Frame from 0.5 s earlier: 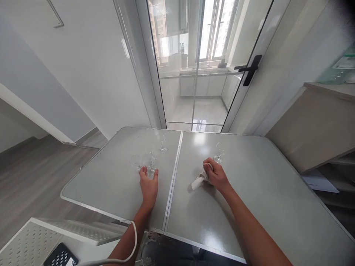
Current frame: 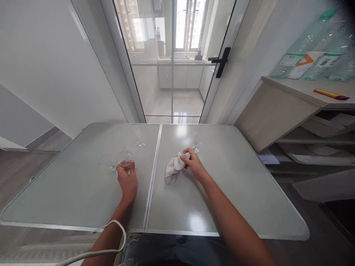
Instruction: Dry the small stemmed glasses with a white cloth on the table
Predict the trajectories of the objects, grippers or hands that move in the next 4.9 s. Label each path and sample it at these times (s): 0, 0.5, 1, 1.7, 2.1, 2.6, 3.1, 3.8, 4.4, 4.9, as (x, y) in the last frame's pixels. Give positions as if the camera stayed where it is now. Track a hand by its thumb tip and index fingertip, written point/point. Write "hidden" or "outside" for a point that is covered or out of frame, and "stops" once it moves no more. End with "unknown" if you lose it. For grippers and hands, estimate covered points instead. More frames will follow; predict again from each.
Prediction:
white cloth: (175, 168) (175, 155) (187, 142) (178, 157) (181, 161) (179, 159) (178, 160) (183, 160) stops
small clear stemmed glass: (125, 160) (157, 146) (172, 152) (174, 159) (174, 165) (175, 159) (175, 162) (180, 162) stops
left hand: (132, 163)/(127, 162) (165, 147)/(159, 143) (174, 159)/(169, 151) (176, 166)/(174, 157) (174, 171)/(168, 175) (174, 168)/(171, 159) (176, 167)/(171, 167) (178, 163)/(175, 170) (178, 162)/(178, 175) (180, 169)/(176, 164)
right hand: (180, 156)/(183, 156) (186, 153)/(191, 156) (191, 152)/(196, 158) (183, 164)/(181, 151) (175, 184)/(168, 165) (183, 159)/(178, 151) (182, 161)/(175, 156) (185, 158)/(179, 156) (187, 156)/(182, 156) (184, 153)/(181, 150)

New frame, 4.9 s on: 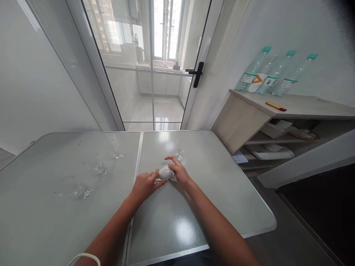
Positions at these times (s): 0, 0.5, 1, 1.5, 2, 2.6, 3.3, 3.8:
white cloth: (167, 172) (169, 170) (168, 158) (167, 160) (171, 165) (168, 170) (170, 167) (164, 163)
small clear stemmed glass: (163, 174) (165, 173) (162, 163) (162, 164) (169, 169) (166, 172) (164, 164) (163, 170)
left hand: (165, 181)/(160, 176) (165, 178)/(161, 188) (160, 170)/(161, 166) (158, 169)/(159, 180) (166, 176)/(164, 187) (161, 178)/(159, 184) (162, 171)/(159, 183) (165, 176)/(161, 186)
right hand: (168, 164)/(165, 161) (170, 165)/(167, 162) (183, 155)/(177, 154) (172, 161)/(171, 161) (175, 159)/(167, 164) (166, 173)/(163, 167) (171, 162)/(166, 153) (161, 170)/(155, 162)

